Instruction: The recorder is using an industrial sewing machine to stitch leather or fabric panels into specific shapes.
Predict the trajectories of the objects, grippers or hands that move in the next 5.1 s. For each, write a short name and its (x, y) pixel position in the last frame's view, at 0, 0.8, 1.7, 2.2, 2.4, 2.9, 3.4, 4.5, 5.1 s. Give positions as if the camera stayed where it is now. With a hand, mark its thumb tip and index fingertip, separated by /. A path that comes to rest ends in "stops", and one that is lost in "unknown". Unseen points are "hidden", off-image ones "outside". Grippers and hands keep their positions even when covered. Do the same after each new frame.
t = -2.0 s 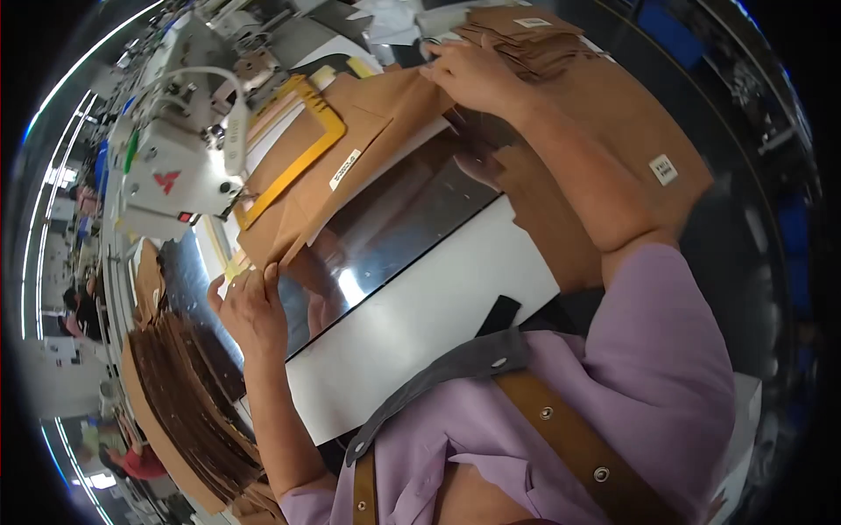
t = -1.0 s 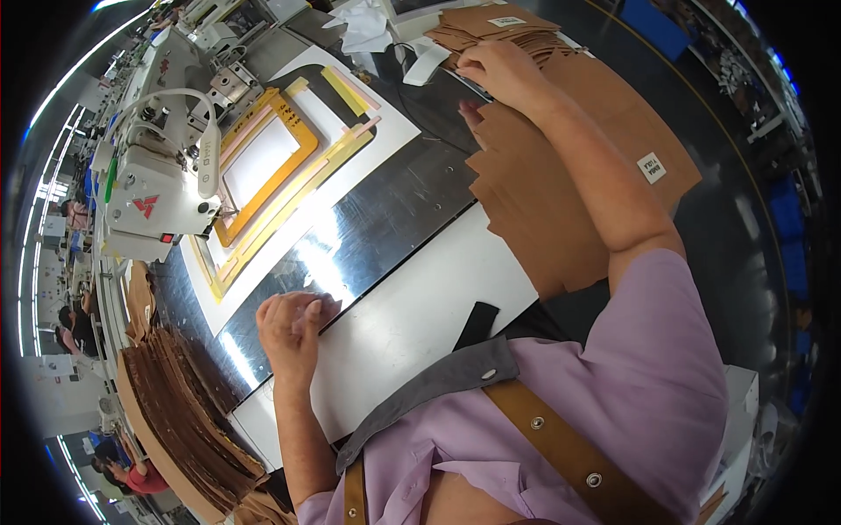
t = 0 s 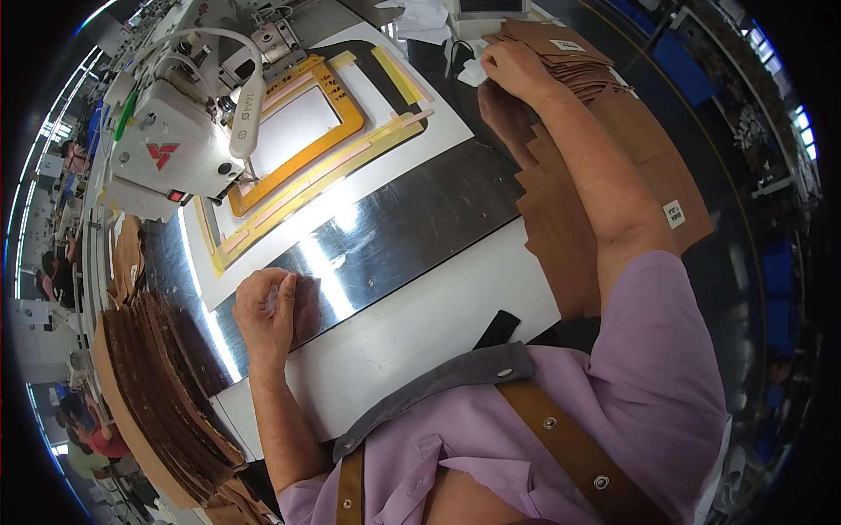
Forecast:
large plain brown fabric panel: (129, 413) (129, 413) (129, 413) (129, 413) (129, 413) (141, 451) (142, 457) (344, 314) (366, 275)
left hand: (289, 277)/(286, 280) (280, 221)/(265, 212) (324, 212)/(278, 189) (326, 205)/(276, 190) (331, 197)/(273, 179) (115, 318)/(115, 328) (101, 367)/(101, 367) (273, 262)/(271, 252) (245, 233)/(242, 235)
right hand: (486, 65)/(487, 65) (359, 222)/(336, 182) (349, 191)/(350, 140) (352, 179)/(354, 133) (370, 162)/(375, 117) (382, 122)/(391, 82) (387, 115)/(386, 91) (418, 230)/(424, 206) (386, 142)/(408, 139)

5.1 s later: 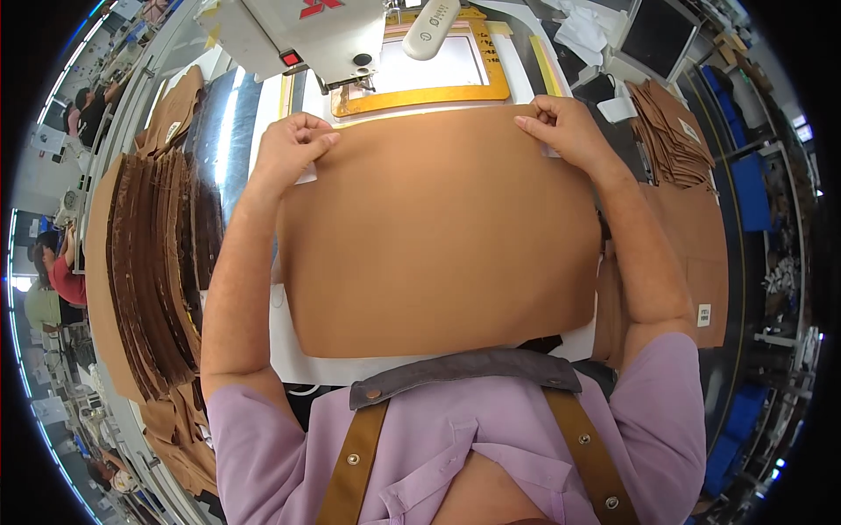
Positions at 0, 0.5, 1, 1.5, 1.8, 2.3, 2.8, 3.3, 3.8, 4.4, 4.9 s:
large plain brown fabric panel: (440, 234) (434, 217) (435, 174) (441, 103) (427, 95) (422, 95) (414, 95) (424, 83) stops
left hand: (333, 134)/(327, 134) (330, 124)/(326, 125) (323, 78)/(323, 73) (334, 61)/(335, 54) (310, 93)/(312, 83) (326, 108)/(321, 90) (304, 132)/(297, 107) (310, 153)/(305, 119) (312, 169)/(309, 132) (309, 168)/(304, 131) (298, 168)/(300, 139)
right hand: (518, 123)/(537, 132) (519, 114)/(535, 124) (504, 67)/(518, 76) (486, 10)/(497, 14) (508, 29)/(512, 20) (528, 88)/(539, 63) (542, 100)/(548, 73) (539, 139)/(544, 99) (535, 153)/(540, 106) (537, 158)/(545, 112) (545, 154)/(555, 116)

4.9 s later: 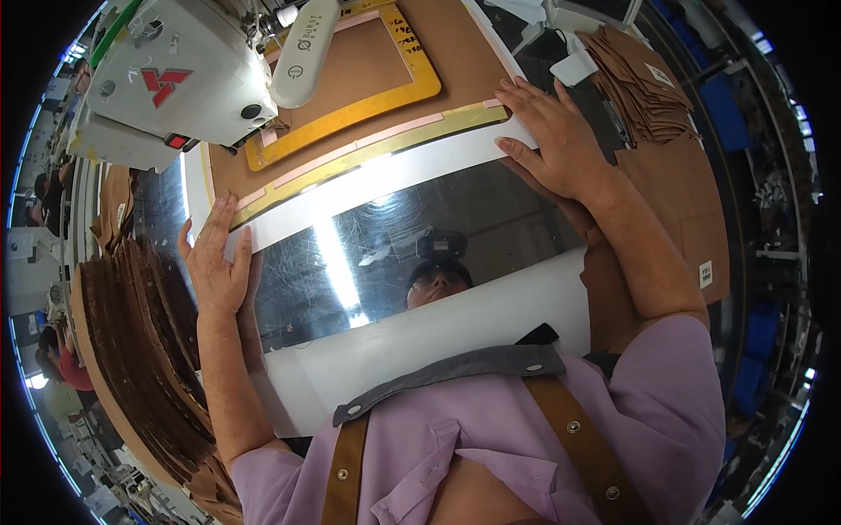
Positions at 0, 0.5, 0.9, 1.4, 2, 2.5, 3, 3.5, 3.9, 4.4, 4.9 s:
small brown pocket piece with white label: (647, 70) (647, 70) (647, 70) (647, 70) (647, 70) (647, 70) (648, 73) (502, 124) (412, 233) (406, 221) (421, 213)
left hand: (241, 230)/(233, 198) (236, 234)/(226, 204) (249, 224)/(236, 198) (248, 225)/(236, 198) (241, 230)/(221, 193) (237, 227)/(221, 191) (234, 226)/(219, 192) (303, 199)/(297, 171) (366, 180)/(356, 162) (321, 191)/(320, 185) (335, 173)/(331, 169)
right hand: (500, 142)/(504, 93) (493, 142)/(498, 94) (512, 133)/(510, 85) (514, 132)/(511, 84) (500, 140)/(503, 91) (514, 115)/(523, 80) (634, 75)/(638, 76) (519, 194)/(525, 179) (389, 176)/(387, 152) (420, 154)/(426, 148) (373, 168)/(370, 151)

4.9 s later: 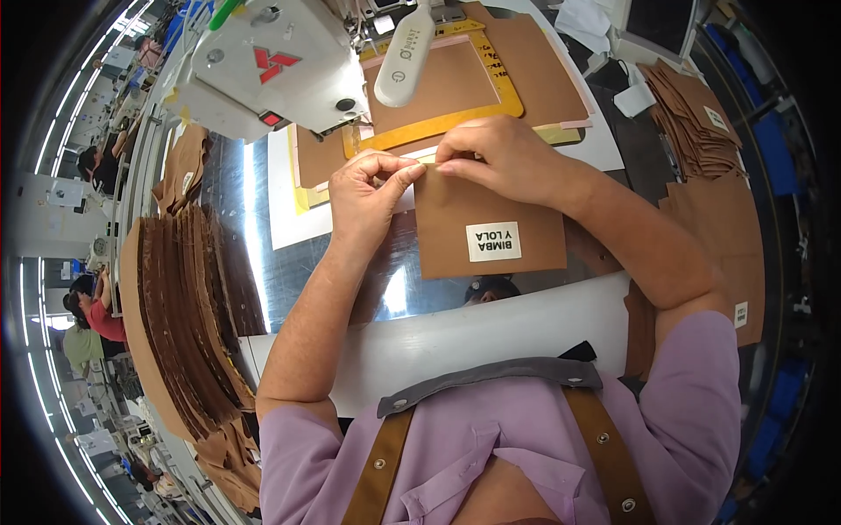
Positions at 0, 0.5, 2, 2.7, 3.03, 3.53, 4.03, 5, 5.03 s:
small brown pocket piece with white label: (490, 219) (451, 111) (426, 87) (427, 88) (426, 90) (413, 94) (414, 91) (429, 93) (428, 93)
right hand: (451, 172)/(449, 157) (398, 78)/(401, 76) (470, 41)/(473, 46) (466, 44)/(473, 40) (467, 39)/(474, 36) (464, 35)/(468, 30) (420, 47)/(414, 38) (363, 86)/(357, 74) (363, 88)/(356, 75)

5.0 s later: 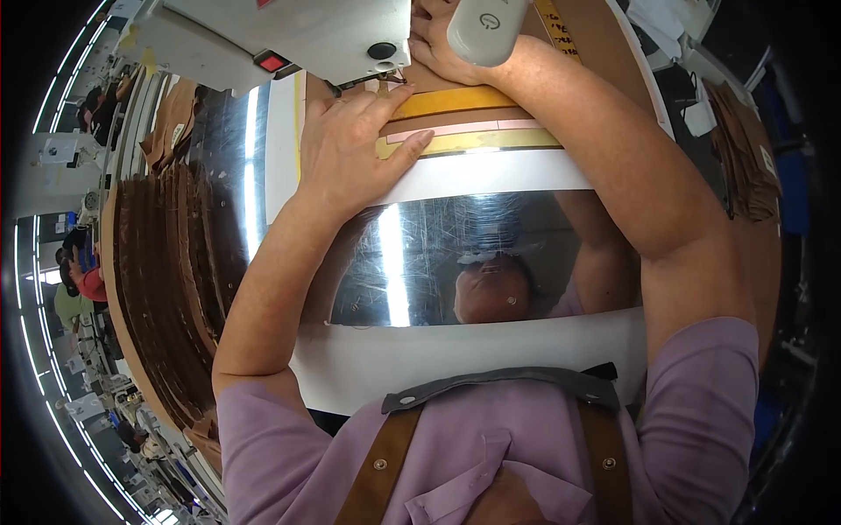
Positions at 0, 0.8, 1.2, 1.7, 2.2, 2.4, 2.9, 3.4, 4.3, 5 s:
small brown pocket piece with white label: (476, 52) (484, 47) (484, 48) (481, 47) (482, 42) (479, 39) (486, 46) (488, 80) (492, 139) (494, 140)
left hand: (415, 132)/(401, 98) (437, 131)/(408, 92) (430, 135)/(408, 96) (465, 140)/(431, 96) (468, 133)/(428, 93) (471, 128)/(431, 84) (470, 137)/(433, 92) (447, 186)/(418, 131) (448, 266)/(431, 200) (462, 166)/(438, 107)
right hand: (395, 35)/(387, 20) (417, 13)/(411, 5) (420, 19)/(416, 11) (415, 19)/(413, 12) (413, 22)/(414, 16) (415, 22)/(417, 16) (409, 24)/(413, 18) (426, 54)/(423, 41) (441, 130)/(431, 95) (491, 181)/(489, 114)

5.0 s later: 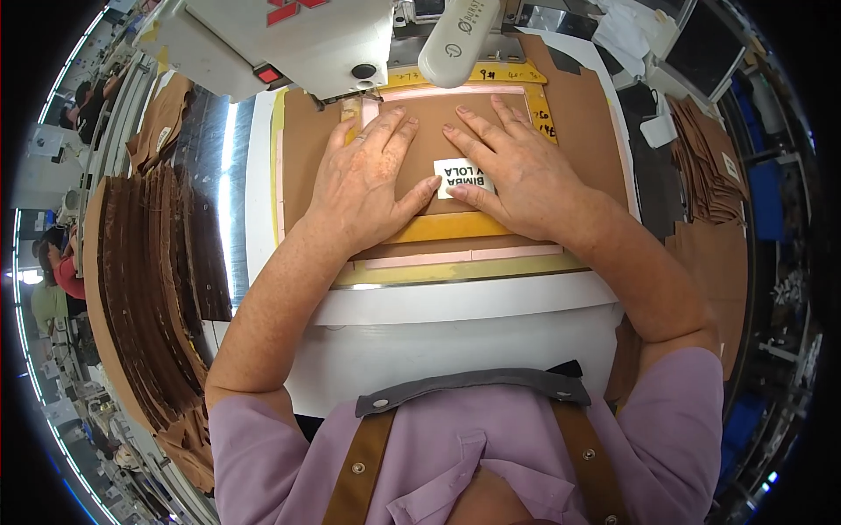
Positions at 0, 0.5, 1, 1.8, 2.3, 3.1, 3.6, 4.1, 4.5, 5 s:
small brown pocket piece with white label: (457, 155) (455, 154) (451, 155) (397, 159) (364, 164) (329, 169) (327, 170) (326, 171) (325, 160) (324, 137)
left hand: (427, 178)/(408, 125) (429, 176)/(431, 125) (425, 175)/(422, 124) (371, 179)/(372, 130) (337, 186)/(334, 137) (346, 171)/(349, 128) (381, 169)/(387, 117) (384, 169)/(386, 123) (385, 158)/(385, 116) (377, 149)/(385, 130)
right hand: (453, 191)/(454, 131) (453, 185)/(459, 123) (466, 171)/(475, 115) (425, 175)/(431, 116) (402, 179)/(411, 120) (387, 177)/(391, 126) (412, 256)/(403, 213) (408, 258)/(402, 216) (409, 242)/(400, 202) (406, 201)/(393, 165)

